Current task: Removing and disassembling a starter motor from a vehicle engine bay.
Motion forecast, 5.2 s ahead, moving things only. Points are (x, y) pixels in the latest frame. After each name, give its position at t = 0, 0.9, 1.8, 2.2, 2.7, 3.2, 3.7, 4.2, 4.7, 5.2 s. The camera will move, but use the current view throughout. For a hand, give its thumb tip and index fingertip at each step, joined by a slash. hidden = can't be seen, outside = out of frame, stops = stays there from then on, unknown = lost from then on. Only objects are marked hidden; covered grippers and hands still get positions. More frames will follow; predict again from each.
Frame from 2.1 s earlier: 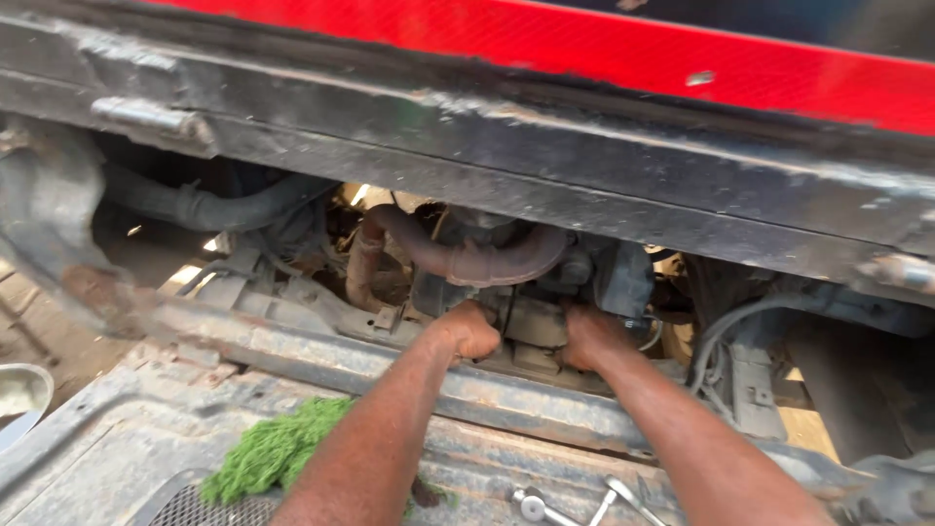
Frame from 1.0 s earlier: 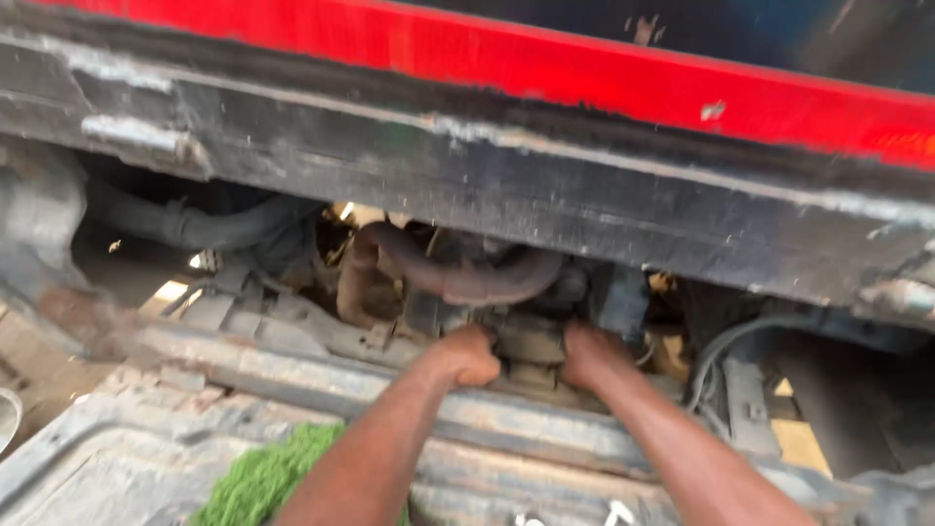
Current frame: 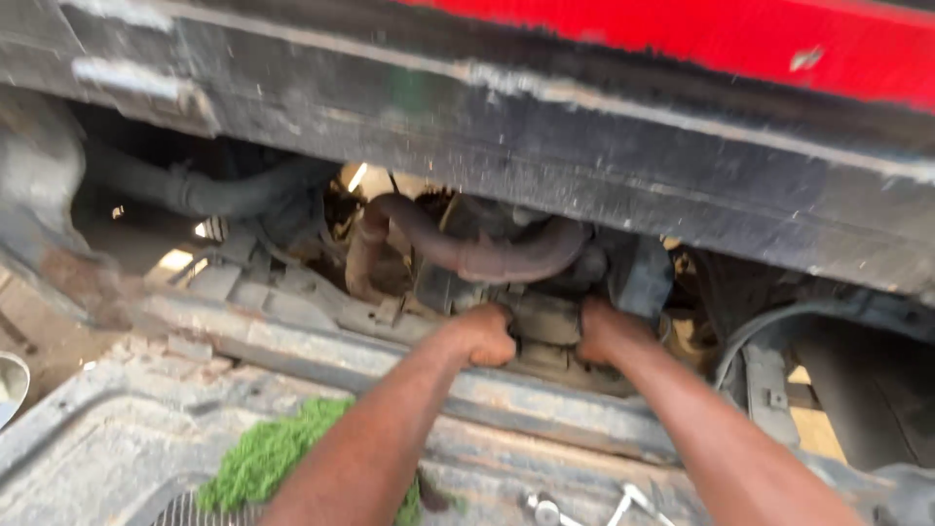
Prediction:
starter motor body: (546, 321) (549, 311) (553, 321) (549, 321) (555, 311) (554, 317) (566, 339) (583, 346) (668, 383) (571, 476)
left hand: (502, 358)/(510, 329) (497, 348)/(504, 326) (514, 283)/(505, 305) (508, 297)/(494, 316) (516, 300)/(509, 309) (512, 301)/(504, 316) (525, 301)/(513, 313) (548, 293)/(533, 309) (590, 304)/(569, 363) (481, 404)/(546, 380)
right hand: (584, 350)/(595, 325) (588, 352)/(598, 324) (557, 366)/(577, 298) (566, 363)/(582, 304) (578, 360)/(597, 305) (581, 367)/(590, 311) (591, 379)/(602, 335) (597, 394)/(621, 330) (680, 452)/(696, 348) (665, 523)/(639, 482)

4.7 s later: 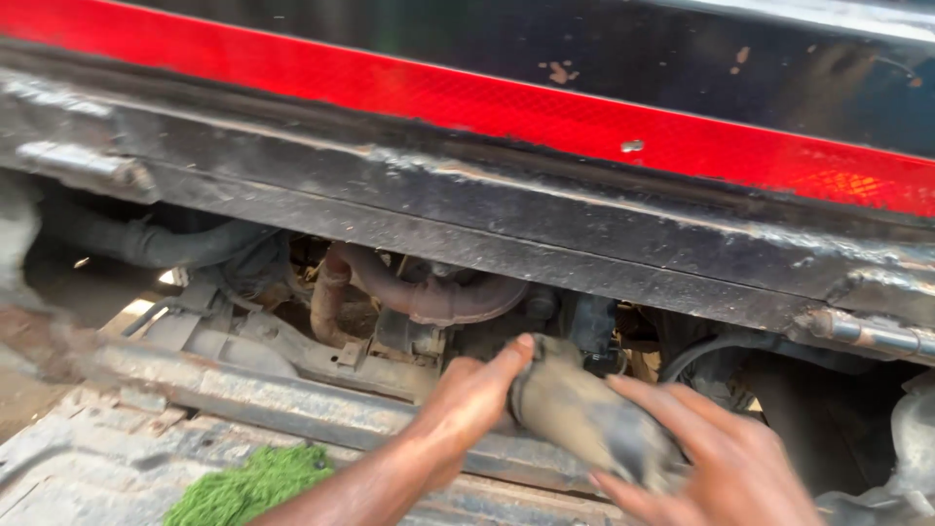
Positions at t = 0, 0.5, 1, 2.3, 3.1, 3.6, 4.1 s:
starter motor body: (589, 418) (495, 511) outside outside outside outside outside
starter nose cone housing: hidden (418, 420) (287, 470) outside outside outside outside
left hand: (516, 347)/(508, 403) (398, 445)/(466, 420) (276, 494)/(319, 455) outside/(332, 479) outside/(359, 512) outside/(356, 493) outside/(362, 513)
right hand: (597, 483)/(611, 384) outside/(566, 515) outside/(398, 482) outside outside/(411, 501) outside outside

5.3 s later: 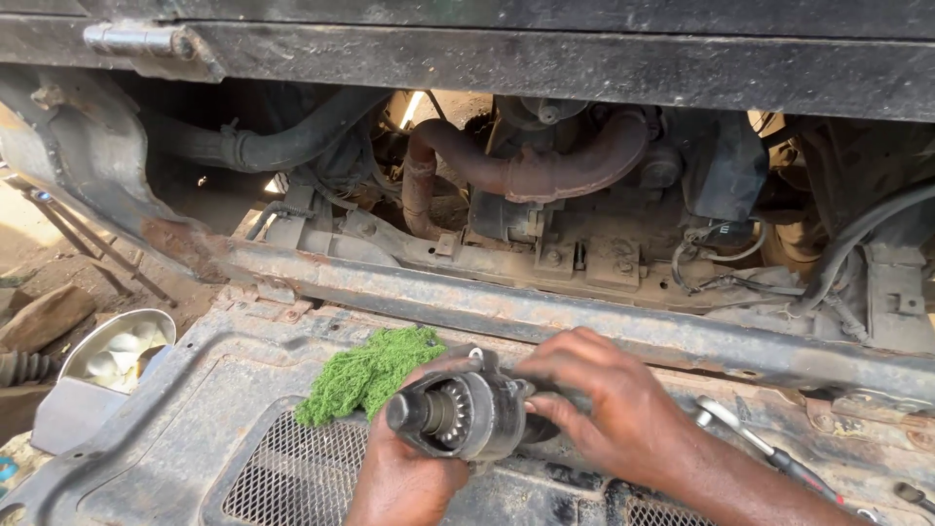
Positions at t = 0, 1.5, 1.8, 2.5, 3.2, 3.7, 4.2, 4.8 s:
starter motor body: (501, 411) (501, 409) (503, 414) (500, 411) (502, 407) (503, 411) (492, 416) (482, 412)
starter nose cone housing: (450, 413) (442, 406) (450, 412) (446, 411) (445, 404) (445, 404) (442, 399) (427, 404)
pinion gear shaft assembly: (444, 413) (438, 405) (447, 412) (444, 410) (443, 403) (443, 405) (440, 399) (434, 393)
left hand: (470, 462)/(470, 369) (468, 459)/(460, 364) (496, 461)/(472, 361) (504, 458)/(472, 361) (501, 451)/(468, 358) (501, 457)/(469, 358) (495, 455)/(467, 364) (476, 458)/(450, 383)
right hand: (530, 412)/(528, 378) (534, 406)/(525, 389) (533, 407)/(541, 391) (532, 412)/(532, 383) (540, 390)/(530, 382) (541, 386)/(539, 362) (536, 386)/(536, 363) (479, 501)/(475, 379)

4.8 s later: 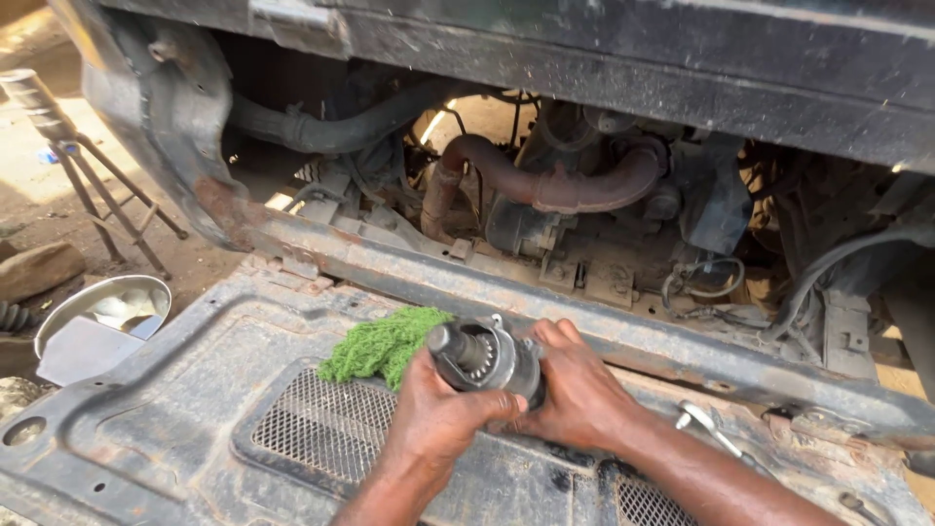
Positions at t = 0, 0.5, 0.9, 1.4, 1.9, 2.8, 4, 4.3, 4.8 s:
starter motor body: (514, 373) (519, 393) (529, 389) (538, 386) (533, 385) (544, 395) (553, 382) (543, 383) (543, 387)
starter nose cone housing: (473, 355) (327, 280) (261, 287) (322, 313) (307, 321) stops
pinion gear shaft assembly: (473, 352) (523, 384) (557, 370) (584, 359) (571, 364) (530, 386) (507, 357) (486, 361) (500, 369)
left hand: (518, 399)/(494, 340) (351, 316)/(343, 274) (291, 303)/(232, 286) (315, 361)/(282, 300) (360, 354)/(381, 301) (514, 426)/(532, 369) (511, 359)/(495, 333) (483, 356)/(465, 337) (530, 412)/(517, 348)
right hand: (500, 456)/(502, 353) (501, 447)/(505, 374) (515, 441)/(516, 359) (524, 438)/(520, 358) (525, 438)/(517, 355) (524, 445)/(513, 374) (550, 426)/(533, 358) (536, 425)/(525, 358) (533, 428)/(525, 361)

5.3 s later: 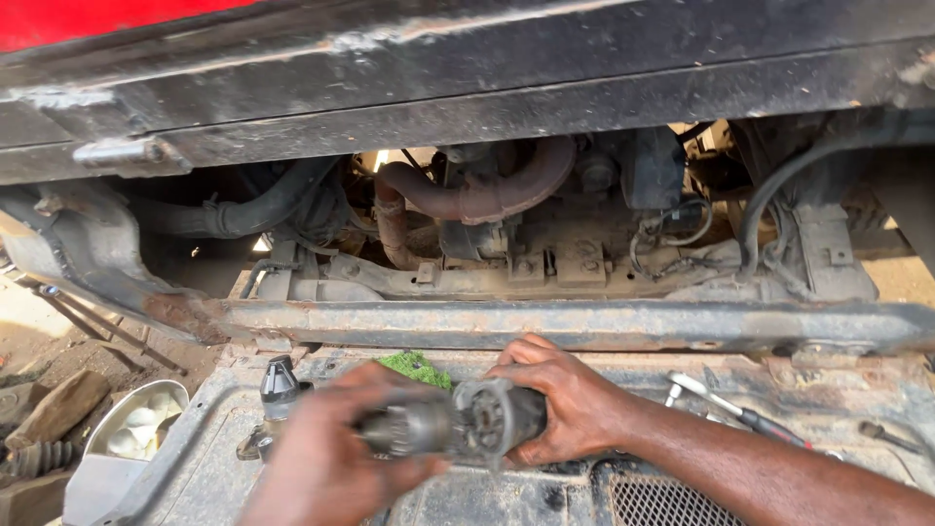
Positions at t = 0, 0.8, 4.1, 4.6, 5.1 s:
starter motor body: (504, 416) (543, 347) (563, 437) stops
pinion gear shaft assembly: (402, 427) (503, 415) (490, 394) stops
green rag: (413, 370) (413, 370) hidden (349, 469) (436, 470)
ratchet wrench with socket: (728, 408) (728, 408) (728, 408) (703, 398) (722, 372)
left hand: (434, 472)/(434, 404) (493, 457)/(479, 399) unknown
right hand: (510, 471)/(489, 399) (550, 377)/(543, 296) unknown

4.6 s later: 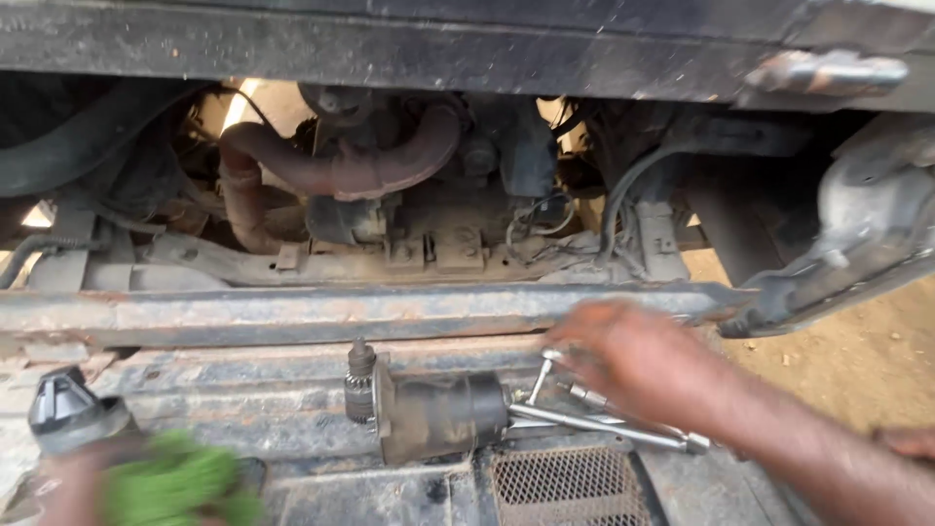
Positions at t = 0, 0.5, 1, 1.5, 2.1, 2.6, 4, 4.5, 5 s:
starter motor body: (441, 415) (441, 415) (481, 403) (446, 439) (437, 415) (461, 417) (419, 453) (412, 449) (404, 444)
green rag: (175, 482) (293, 466) (222, 463) stops
ratchet wrench with socket: (562, 361) (578, 337) (611, 337) (578, 378) (596, 384) (607, 386) (641, 444) (644, 411) (632, 407)
left hand: (208, 487)/(191, 436) (333, 506)/(349, 417) (485, 487)/(483, 401) (493, 491)/(489, 380) (509, 422)/(506, 355) (519, 428)/(523, 366) (534, 446)/(527, 407) (534, 436)/(526, 400) (526, 432)/(520, 391)
right hand: (576, 405)/(564, 363) (584, 356)/(582, 336) (600, 344)/(600, 338) (551, 389)/(565, 379) (566, 376)/(577, 381) (577, 373)/(613, 375) (597, 449)/(575, 415) (617, 451)/(600, 413) (594, 454)/(579, 436)

